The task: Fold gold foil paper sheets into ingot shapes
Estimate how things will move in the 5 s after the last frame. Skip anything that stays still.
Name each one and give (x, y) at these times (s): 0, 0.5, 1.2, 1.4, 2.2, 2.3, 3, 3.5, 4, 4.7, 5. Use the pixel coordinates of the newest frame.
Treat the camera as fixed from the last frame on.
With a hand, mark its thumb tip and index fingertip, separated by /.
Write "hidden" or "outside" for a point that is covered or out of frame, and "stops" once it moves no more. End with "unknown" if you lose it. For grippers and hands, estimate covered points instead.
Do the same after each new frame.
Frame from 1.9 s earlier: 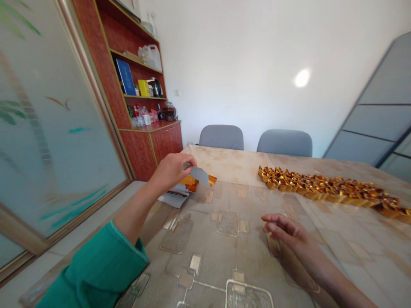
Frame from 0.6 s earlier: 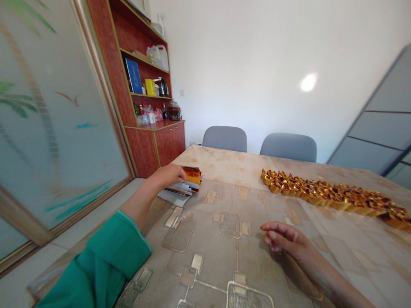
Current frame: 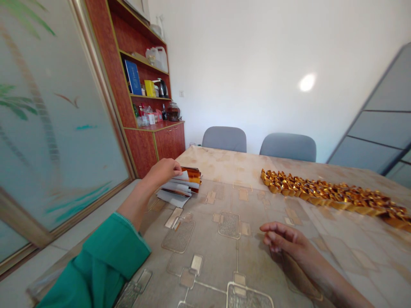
gold foil paper sheet: (181, 176) (243, 192) (260, 237) (262, 255) (258, 245) (259, 244) (259, 245) (258, 247) (258, 246) (258, 241) (259, 243)
left hand: (180, 173)/(179, 177) (228, 190)/(229, 199) (246, 233)/(259, 217) (246, 258)/(248, 258) (239, 251)/(250, 245) (239, 248)/(248, 247) (255, 278)/(264, 259) (248, 285)/(262, 260) (245, 285)/(262, 259) outside/(264, 257) (256, 307)/(264, 258)
right hand: (268, 232)/(263, 231) (287, 215)/(267, 216) (282, 251)/(275, 248) (273, 272)/(265, 267) (272, 246)/(278, 257) (271, 243)/(279, 255) (271, 243)/(281, 255) (271, 242)/(280, 253) (273, 241)/(279, 252) (274, 261)/(260, 257) (279, 273)/(269, 263)

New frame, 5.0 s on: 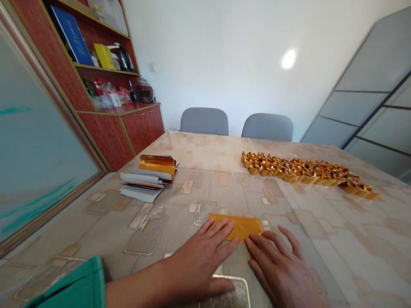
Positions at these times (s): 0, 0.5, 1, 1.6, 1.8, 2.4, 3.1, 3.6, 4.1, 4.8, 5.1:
gold foil paper sheet: (236, 228) (235, 229) (233, 230) (229, 224) (229, 225) (236, 242) (235, 237) (235, 240) (234, 240) (236, 238) (236, 237)
left hand: (232, 292)/(241, 241) (198, 276)/(213, 240) (217, 237)/(214, 241) (217, 235)/(211, 240) (215, 236)/(210, 242) (224, 254)/(220, 257) (216, 249)/(214, 251) (215, 244)/(211, 245) (213, 242)/(211, 243) (220, 245)/(224, 241) (229, 264)/(226, 264)
right hand: (254, 256)/(245, 246) (258, 255)/(248, 244) (250, 244)/(243, 243) (221, 235)/(224, 244) (230, 237)/(231, 248) (237, 262)/(238, 261) (237, 254)/(239, 267) (237, 248)/(238, 258) (237, 248)/(239, 256) (237, 250)/(234, 254) (239, 253)/(235, 256)

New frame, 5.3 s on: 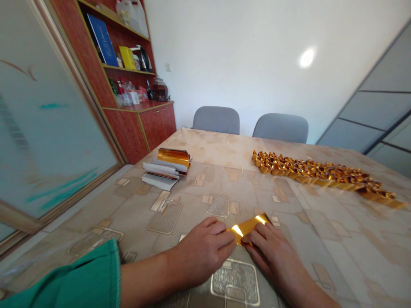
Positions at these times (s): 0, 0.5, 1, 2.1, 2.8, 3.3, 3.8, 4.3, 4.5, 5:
gold foil paper sheet: (244, 230) (244, 231) (248, 230) (245, 223) (247, 217) (228, 251) (232, 229) (230, 230) (228, 231) (227, 234)
left hand: (234, 253)/(237, 248) (228, 253)/(234, 243) (230, 253)/(234, 246) (237, 230)/(229, 234) (223, 209)/(224, 213) (229, 212)/(229, 219) (221, 224)/(230, 226) (224, 251)/(219, 249) (220, 248)/(216, 249) (217, 244)/(213, 246)
right hand: (248, 243)/(244, 246) (248, 244)/(244, 246) (254, 267)/(243, 251) (240, 231)/(243, 241) (259, 226)/(256, 220) (235, 270)/(227, 269) (234, 242)/(227, 243) (234, 240)/(234, 248) (236, 235)/(238, 248) (235, 236)/(239, 244)

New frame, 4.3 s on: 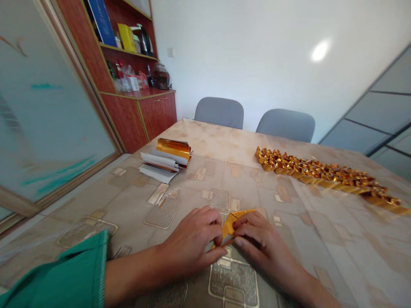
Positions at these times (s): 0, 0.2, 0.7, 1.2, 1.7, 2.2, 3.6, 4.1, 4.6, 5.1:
gold foil paper sheet: (230, 228) (228, 229) (227, 232) (230, 229) (231, 229) (235, 226) (239, 228) (238, 229) (235, 220) (230, 218)
left hand: (223, 249)/(218, 247) (219, 245)/(215, 246) (215, 241)/(212, 244) (227, 241)/(225, 243) (224, 253)/(234, 246) (229, 244)/(229, 246) (229, 235)/(228, 237) (227, 235)/(233, 233) (222, 217)/(224, 218) (223, 204)/(217, 200)
right hand: (234, 240)/(234, 247) (236, 234)/(239, 247) (235, 234)/(239, 243) (234, 234)/(237, 239) (240, 234)/(238, 238) (238, 237)/(238, 244) (249, 260)/(236, 249) (247, 216)/(244, 216) (245, 215)/(251, 220) (241, 219)/(241, 219)

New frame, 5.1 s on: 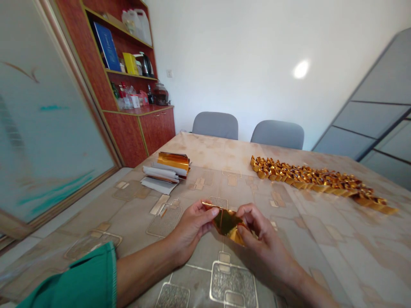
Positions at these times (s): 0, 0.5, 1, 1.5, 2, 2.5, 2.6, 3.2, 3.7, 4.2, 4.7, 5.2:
gold foil paper sheet: (227, 223) (223, 222) (228, 221) (236, 242) (242, 258) (240, 248) (239, 248) (236, 248) (238, 253) (237, 244) (240, 239) (240, 238)
left hand: (220, 210)/(215, 208) (218, 207)/(216, 205) (221, 210)/(215, 206) (223, 242)/(229, 254) (240, 267)/(236, 269) (251, 277)/(245, 281) (248, 277)/(241, 284) (233, 280)/(237, 246) (231, 278)/(234, 247) (234, 280)/(238, 247) (234, 274)/(244, 247) (232, 269)/(246, 245)
right hand: (238, 224)/(238, 224) (236, 231)/(223, 226) (240, 225)/(232, 217) (249, 238)/(247, 248) (239, 248)/(237, 256) (239, 248)/(229, 245) (243, 253)/(229, 240) (240, 259)/(232, 242) (237, 278)/(231, 245) (246, 265)/(235, 250) (249, 246)/(246, 255) (247, 236)/(250, 243)

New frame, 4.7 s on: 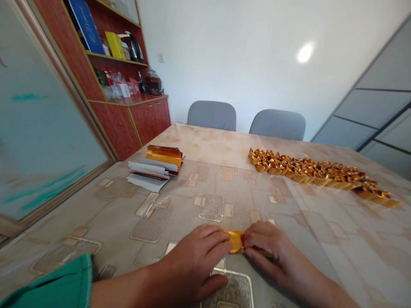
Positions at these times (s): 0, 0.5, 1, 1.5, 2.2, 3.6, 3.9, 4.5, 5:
gold foil paper sheet: (236, 241) (236, 239) (237, 240) (236, 239) (240, 242) (243, 241) (244, 241) (244, 243) (235, 236)
left hand: (229, 281)/(240, 250) (226, 275)/(242, 248) (227, 277)/(238, 248) (227, 276)/(239, 252) (227, 277)/(237, 259) (228, 277)/(244, 256) (228, 279)/(246, 249) (228, 290)/(243, 253) (231, 238)/(232, 229)
right hand: (246, 249)/(242, 258) (243, 236)/(247, 243) (243, 237)/(247, 242) (241, 236)/(247, 239) (247, 239)/(252, 242) (250, 283)/(243, 254) (250, 262)/(243, 241) (258, 260)/(250, 240) (248, 234)/(247, 238)

